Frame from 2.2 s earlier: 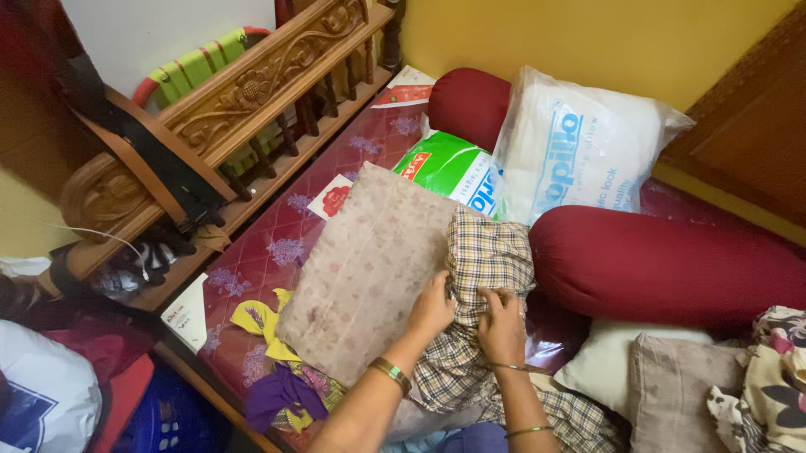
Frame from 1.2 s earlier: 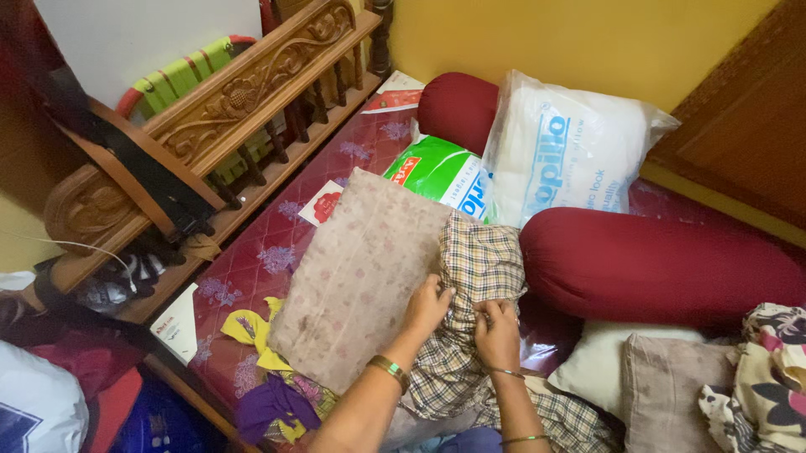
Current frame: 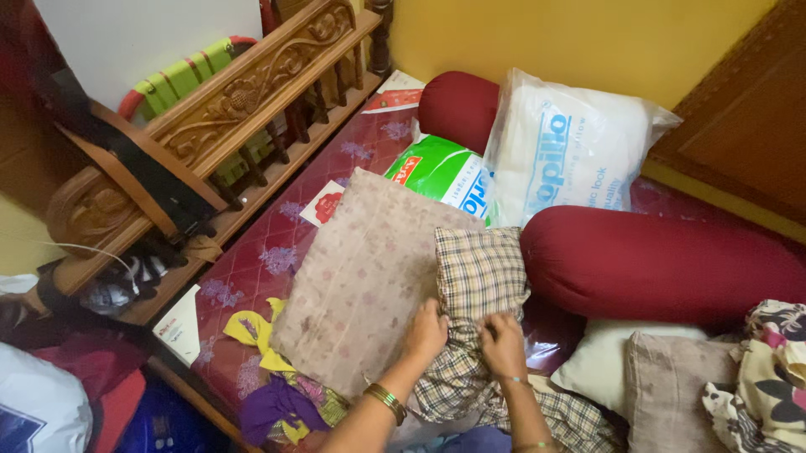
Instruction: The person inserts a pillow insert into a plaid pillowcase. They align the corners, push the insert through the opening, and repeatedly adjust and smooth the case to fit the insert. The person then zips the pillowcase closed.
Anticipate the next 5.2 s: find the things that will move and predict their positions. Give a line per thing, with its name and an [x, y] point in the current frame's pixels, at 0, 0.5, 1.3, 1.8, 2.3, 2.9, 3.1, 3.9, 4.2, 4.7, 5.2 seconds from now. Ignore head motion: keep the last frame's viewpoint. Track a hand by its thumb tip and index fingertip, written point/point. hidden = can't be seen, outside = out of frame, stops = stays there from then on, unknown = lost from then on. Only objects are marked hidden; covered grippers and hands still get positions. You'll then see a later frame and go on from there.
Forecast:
plaid pillowcase: [472, 308] [482, 318] [477, 309] [483, 301] [466, 278] [395, 199] [390, 201] [389, 211] [399, 220] [401, 224] [407, 225]
beige pillow insert: [431, 429] [437, 429] [440, 432] [445, 435] [445, 419] [401, 282] [396, 289] [417, 310] [436, 311] [384, 321] [409, 315]
left hand: [446, 313]/[439, 306] [479, 295]/[453, 272] [451, 327]/[448, 327] [483, 295]/[461, 280] [446, 253]/[446, 244] [374, 257]/[362, 232] [369, 270]/[359, 243] [406, 311]/[392, 286] [419, 329]/[425, 276] [419, 320]/[445, 274] [368, 284]/[372, 277]
right hand: [483, 329]/[485, 325] [494, 355]/[496, 354] [465, 323]/[493, 284] [469, 340]/[505, 303] [484, 341]/[517, 295] [425, 308]/[433, 265] [429, 279]/[442, 246] [449, 252]/[441, 229] [491, 264]/[491, 256] [488, 315]/[487, 311] [482, 324]/[490, 313]

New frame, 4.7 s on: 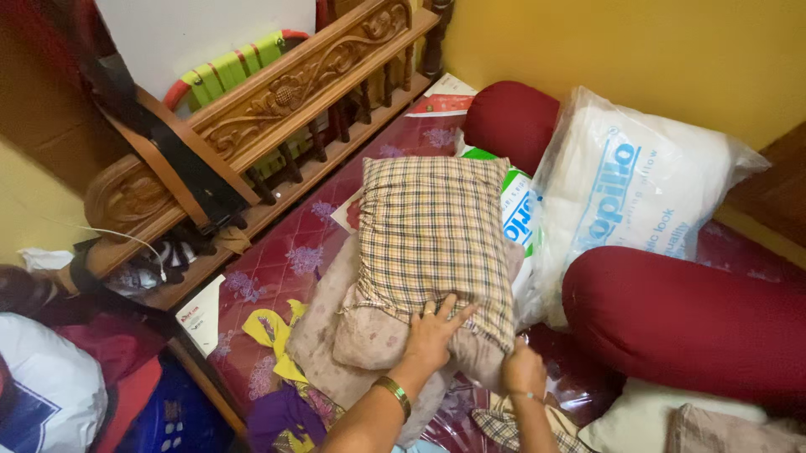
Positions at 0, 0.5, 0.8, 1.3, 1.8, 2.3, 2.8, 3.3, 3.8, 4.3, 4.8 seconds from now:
plaid pillowcase: [435, 239] [441, 242] [437, 241] [436, 246] [430, 252] [428, 254] [385, 246] [394, 233] [386, 251] [394, 258] [391, 262]
beige pillow insert: [403, 340] [431, 338] [427, 344] [442, 355] [444, 363] [445, 361] [485, 308] [461, 301] [459, 331] [468, 343] [481, 328]
left hand: [441, 347]/[476, 303] [393, 301]/[397, 294] [368, 309]/[366, 306] [376, 339]/[372, 332] [394, 356]/[388, 347] [388, 329]/[387, 326] [384, 336]/[375, 333] [358, 339]/[357, 329] [415, 350]/[408, 298] [427, 345]/[434, 314] [457, 298]/[458, 295]
right hand: [515, 350]/[514, 344] [507, 358]/[517, 347] [449, 393]/[495, 365] [393, 373]/[413, 355] [441, 357]/[423, 350] [461, 351]/[446, 332] [448, 273]/[432, 260] [424, 281]/[415, 268] [403, 326]/[396, 323] [497, 360]/[506, 357] [463, 343]/[468, 331]

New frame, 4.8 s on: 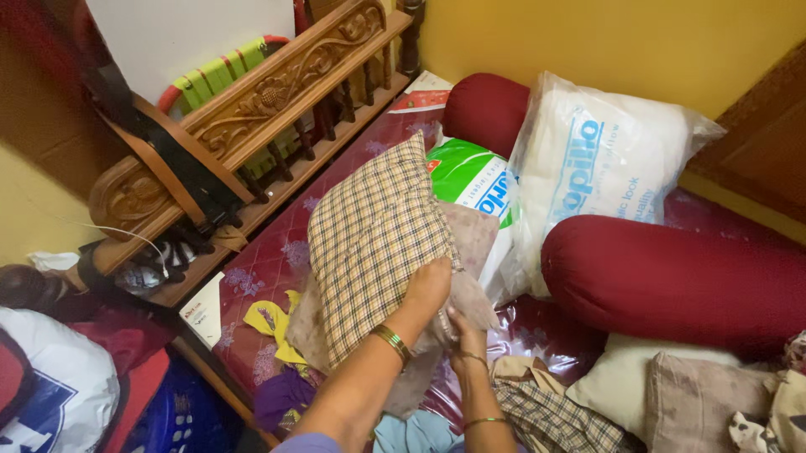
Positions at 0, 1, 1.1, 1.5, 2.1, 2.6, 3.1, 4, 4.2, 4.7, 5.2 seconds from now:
plaid pillowcase: [378, 244] [413, 252] [413, 251] [409, 252] [417, 239] [408, 246] [409, 249] [408, 243] [407, 245] [403, 264] [409, 269]
beige pillow insert: [466, 297] hidden hidden hidden [459, 315] [423, 339] [409, 349] [422, 319] [405, 343] [404, 361] [403, 384]
left hand: [442, 271]/[443, 269] [430, 375]/[428, 328] [430, 372]/[426, 325] [386, 340]/[377, 337] [402, 292]/[383, 273] [389, 310]/[387, 309] [380, 316]/[388, 318] [360, 291]/[370, 294] [372, 319]/[379, 323] [460, 362]/[470, 333] [489, 365]/[488, 360]
right hand: [450, 312]/[455, 302] [510, 316]/[528, 314] [516, 317]/[540, 317] [485, 290]/[525, 270] [528, 248]/[529, 255] [510, 322]/[504, 321] [511, 316]/[526, 293] [464, 335]/[458, 323] [464, 343]/[468, 331] [493, 361]/[485, 373] [562, 349]/[549, 339]

